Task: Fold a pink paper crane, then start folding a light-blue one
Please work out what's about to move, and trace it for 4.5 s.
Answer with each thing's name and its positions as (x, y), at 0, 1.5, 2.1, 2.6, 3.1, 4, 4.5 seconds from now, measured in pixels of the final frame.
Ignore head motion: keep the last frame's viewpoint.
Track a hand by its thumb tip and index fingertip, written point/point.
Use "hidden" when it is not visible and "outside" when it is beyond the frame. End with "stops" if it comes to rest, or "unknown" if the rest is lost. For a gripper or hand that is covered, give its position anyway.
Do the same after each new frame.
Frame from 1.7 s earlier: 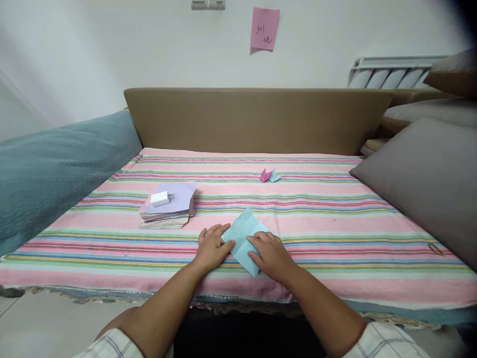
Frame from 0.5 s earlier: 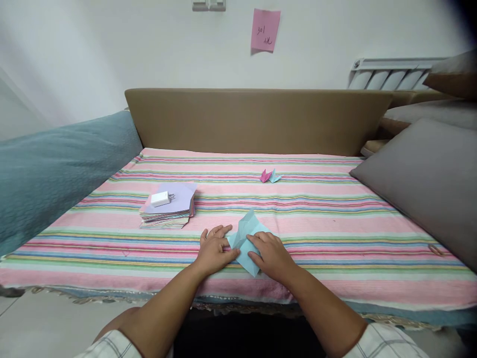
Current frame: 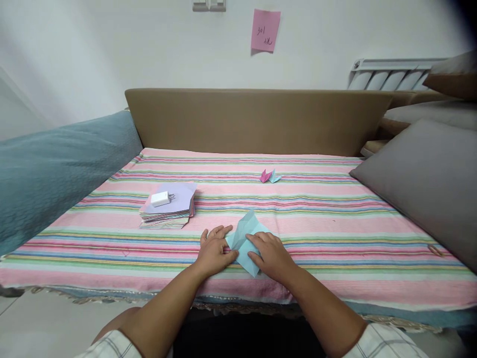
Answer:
left hand: (237, 254)/(228, 261) (240, 247)/(237, 252) (244, 255)/(242, 251) (247, 265)/(238, 269) (250, 274)/(243, 273) (248, 273)/(248, 274) (244, 262)/(233, 262)
right hand: (250, 253)/(245, 236) (251, 253)/(246, 233) (253, 253)/(246, 235) (254, 253)/(246, 238) (255, 251)/(252, 250) (253, 256)/(252, 250) (252, 257)/(248, 250)

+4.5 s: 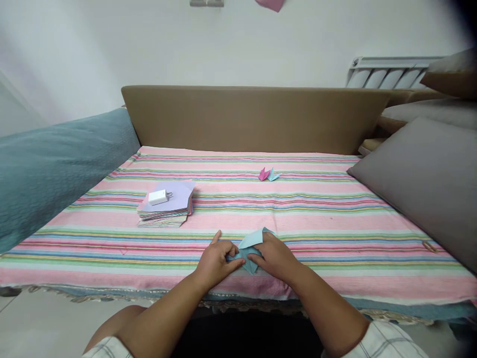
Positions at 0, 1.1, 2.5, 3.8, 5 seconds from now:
left hand: (242, 259)/(231, 259) (239, 257)/(242, 249) (235, 259)/(247, 237) (240, 254)/(239, 243) (237, 246)/(240, 239)
right hand: (250, 255)/(246, 248) (248, 261)/(247, 253) (250, 283)/(244, 259) (246, 267)/(242, 250) (253, 257)/(249, 248)

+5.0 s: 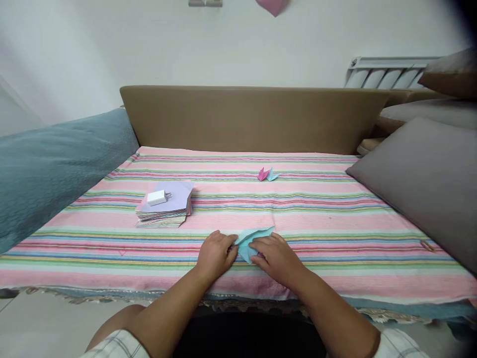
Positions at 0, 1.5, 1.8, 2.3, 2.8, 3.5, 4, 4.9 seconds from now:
left hand: (236, 246)/(239, 239) (237, 245)/(238, 239) (237, 244)/(236, 243) (237, 245)/(234, 247) (242, 250)/(238, 239) (241, 251)/(239, 238) (243, 255)/(242, 241) (249, 273)/(254, 248)
right hand: (252, 257)/(249, 248) (261, 232)/(259, 224) (259, 234)/(256, 228) (256, 237)/(251, 229) (254, 244)/(248, 233) (262, 256)/(251, 248) (260, 248)/(255, 251) (258, 249)/(250, 235)

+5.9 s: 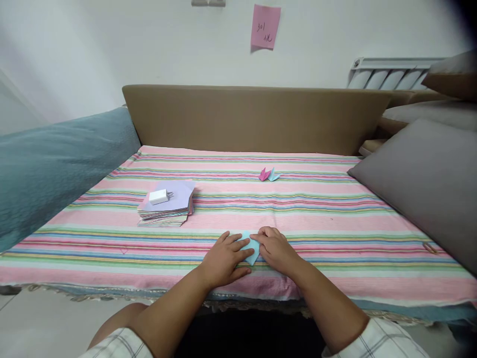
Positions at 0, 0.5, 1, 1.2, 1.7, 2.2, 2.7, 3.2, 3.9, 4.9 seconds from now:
left hand: (249, 272)/(255, 253) (249, 272)/(256, 252) (249, 273)/(255, 253) (249, 273)/(255, 253) (249, 273)/(255, 253) (250, 273)/(256, 253) (247, 275)/(254, 253) (240, 276)/(246, 249) (231, 246)/(232, 245) (242, 257)/(250, 256)
right hand: (263, 244)/(249, 236) (256, 241)/(246, 232) (259, 244)/(248, 234) (266, 247)/(253, 239) (272, 240)/(262, 241) (258, 243)/(244, 227) (256, 246)/(244, 231) (256, 251)/(245, 238) (256, 252)/(244, 240) (256, 254)/(246, 249)

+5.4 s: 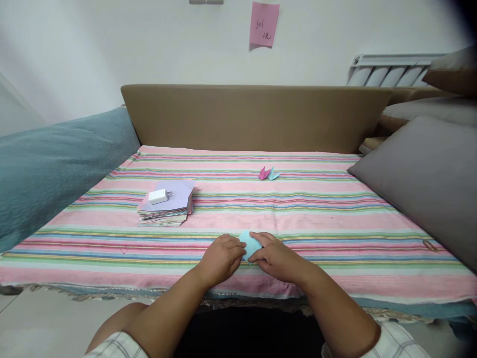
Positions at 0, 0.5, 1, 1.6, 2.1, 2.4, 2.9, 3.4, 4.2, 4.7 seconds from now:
right hand: (259, 261)/(248, 264) (266, 251)/(254, 249) (260, 249)/(248, 241) (269, 250)/(256, 244) (276, 246)/(265, 248) (260, 242)/(250, 240) (253, 250)/(242, 231) (253, 251)/(242, 229) (251, 256)/(242, 228) (250, 263)/(241, 228)

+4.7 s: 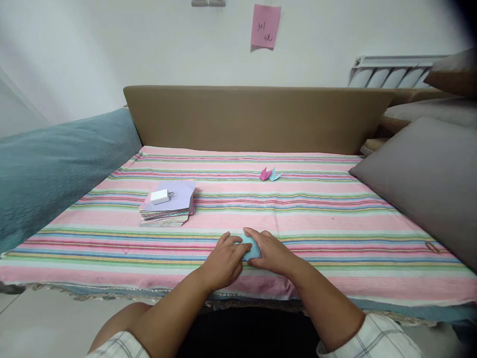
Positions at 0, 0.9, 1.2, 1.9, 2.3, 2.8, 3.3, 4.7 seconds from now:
left hand: (239, 260)/(253, 249) (237, 263)/(248, 264) (243, 260)/(254, 253) (241, 261)/(253, 254) (242, 260)/(253, 254) (241, 260)/(253, 254) (243, 261)/(253, 256) (238, 257)/(238, 248)
right hand: (251, 263)/(243, 229) (251, 268)/(244, 230) (251, 267)/(243, 230) (260, 248)/(253, 235) (256, 242)/(247, 236) (256, 243)/(246, 231) (260, 253)/(253, 240) (263, 254)/(260, 246)

